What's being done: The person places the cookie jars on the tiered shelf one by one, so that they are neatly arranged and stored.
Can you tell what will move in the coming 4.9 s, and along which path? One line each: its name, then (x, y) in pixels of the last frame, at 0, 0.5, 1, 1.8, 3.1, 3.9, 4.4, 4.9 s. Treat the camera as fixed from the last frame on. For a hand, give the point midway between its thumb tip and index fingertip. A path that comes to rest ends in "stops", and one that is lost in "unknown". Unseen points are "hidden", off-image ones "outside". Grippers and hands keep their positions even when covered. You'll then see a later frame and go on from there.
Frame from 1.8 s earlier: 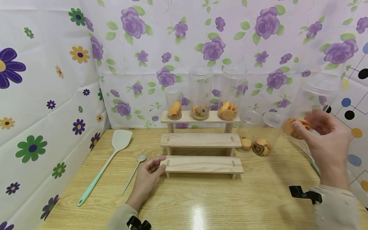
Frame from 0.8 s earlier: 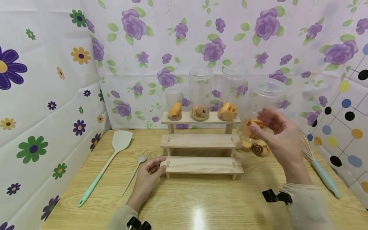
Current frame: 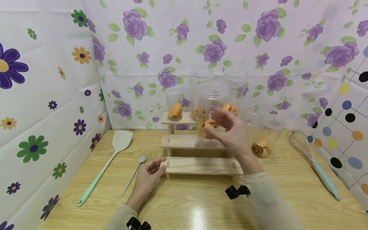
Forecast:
clear jar of orange cookies: (210, 112) (185, 120) (174, 122) stops
right hand: (206, 119) (182, 123) (171, 126) (171, 127) (206, 119) (276, 113) (279, 121) (268, 130)

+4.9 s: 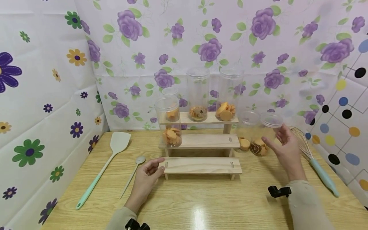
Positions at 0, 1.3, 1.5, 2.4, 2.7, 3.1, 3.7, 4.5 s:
clear jar with chocolate heart cookie: (265, 135) (265, 134) (265, 134) (282, 115) (283, 112) (269, 111) (238, 115) (203, 120)
right hand: (266, 128) (260, 136) (261, 134) (274, 121) (275, 118) (262, 118) (234, 121) (200, 124)

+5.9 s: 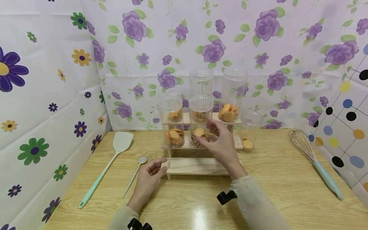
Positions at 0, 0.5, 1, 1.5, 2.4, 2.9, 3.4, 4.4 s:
clear jar with a few round biscuits: (250, 132) (250, 132) (250, 132) (250, 132) (250, 132) (251, 131) (252, 131) (266, 118)
right hand: (199, 128) (201, 128) (222, 123) (251, 115) (252, 125) (246, 132) (245, 133) (257, 121)

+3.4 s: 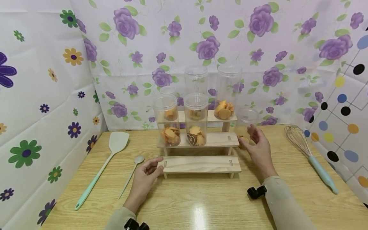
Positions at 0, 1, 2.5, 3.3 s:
clear jar with a few round biscuits: (246, 129) (258, 116) (234, 118) (231, 119)
right hand: (241, 130) (252, 118) (231, 120) (228, 123)

